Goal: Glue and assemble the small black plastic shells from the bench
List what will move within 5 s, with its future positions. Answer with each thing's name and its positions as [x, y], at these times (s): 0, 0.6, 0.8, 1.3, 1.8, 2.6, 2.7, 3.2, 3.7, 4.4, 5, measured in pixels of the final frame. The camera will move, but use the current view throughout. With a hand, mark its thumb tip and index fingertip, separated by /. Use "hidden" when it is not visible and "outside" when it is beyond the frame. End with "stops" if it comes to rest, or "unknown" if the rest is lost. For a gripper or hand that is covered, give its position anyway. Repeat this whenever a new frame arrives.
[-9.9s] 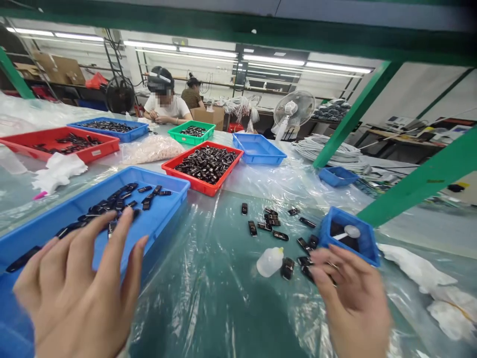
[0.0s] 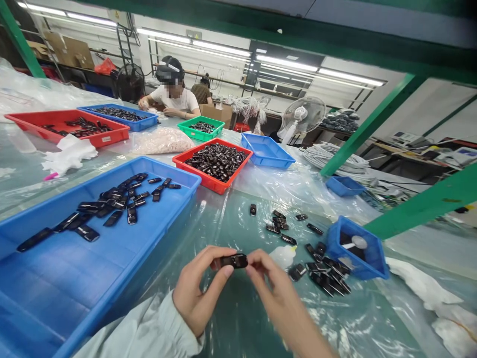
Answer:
translucent glue bottle with yellow nozzle: [282, 257] [282, 257] [282, 257] [282, 257] [346, 257] [347, 265] [346, 265] [341, 268] [337, 303] [327, 318] [342, 320]
small black plastic shell: [234, 262] [244, 279] [241, 280] hidden hidden hidden hidden hidden hidden hidden hidden
small black plastic shell: [297, 271] [297, 271] [297, 271] [297, 271] [297, 271] [260, 265] [259, 263] [236, 249] [254, 263] [263, 275] [268, 300]
left hand: [229, 262]/[236, 253] [234, 279]/[246, 272] [235, 282]/[249, 274] [173, 236]/[166, 209] [292, 281]/[291, 271] [264, 267]/[268, 267] [262, 267]/[267, 264] [247, 255]/[244, 252] [265, 260]/[251, 255] [277, 274]/[260, 268] [287, 315]/[263, 295]
right hand: [248, 263]/[245, 273] [264, 271]/[256, 275] [260, 271]/[247, 276] [299, 265]/[314, 241] [340, 251]/[333, 240] [342, 256]/[335, 247] [341, 257]/[334, 248] [337, 262]/[330, 251] [324, 299]/[312, 276] [313, 321]/[305, 295] [322, 331]/[319, 297]

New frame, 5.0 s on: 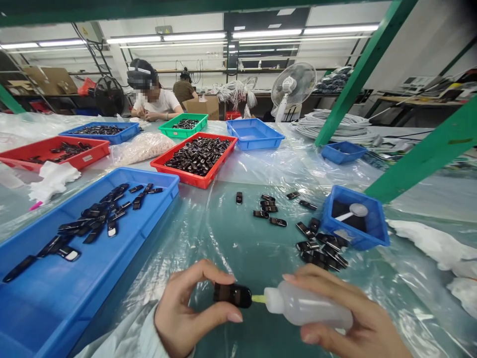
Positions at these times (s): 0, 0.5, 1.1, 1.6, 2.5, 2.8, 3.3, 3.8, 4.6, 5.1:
translucent glue bottle with yellow nozzle: [308, 305] [309, 308] [311, 299] [312, 300] [309, 302] [305, 296] [276, 240] stops
small black plastic shell: [233, 294] [234, 298] [237, 285] [238, 286] [237, 286] [233, 280] [208, 246] [209, 252] [216, 266] [211, 274]
left hand: [245, 309]/[230, 288] [245, 312]/[231, 292] [234, 288]/[250, 276] [233, 288]/[242, 276] [231, 286]/[243, 276] [226, 278]/[236, 268] [208, 246]/[213, 240] [208, 250]/[216, 245] [215, 269]/[221, 260] [210, 276]/[222, 268]
right hand: [292, 318]/[286, 283] [291, 321]/[288, 285] [295, 309]/[292, 277] [295, 308]/[291, 275] [293, 310]/[287, 276] [292, 300]/[287, 271] [276, 244]/[284, 233] [236, 256]/[227, 252] [234, 257]/[230, 262] [227, 264]/[220, 272]

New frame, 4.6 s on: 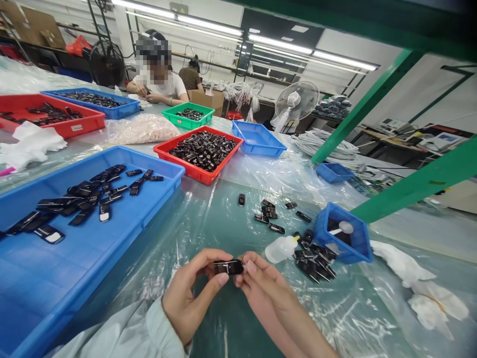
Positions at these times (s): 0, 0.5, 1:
left hand: [226, 269]/[230, 261] [224, 276]/[236, 270] [206, 226]/[200, 209]
right hand: [249, 260]/[242, 264] [245, 267]/[231, 273] [291, 259]/[306, 235]

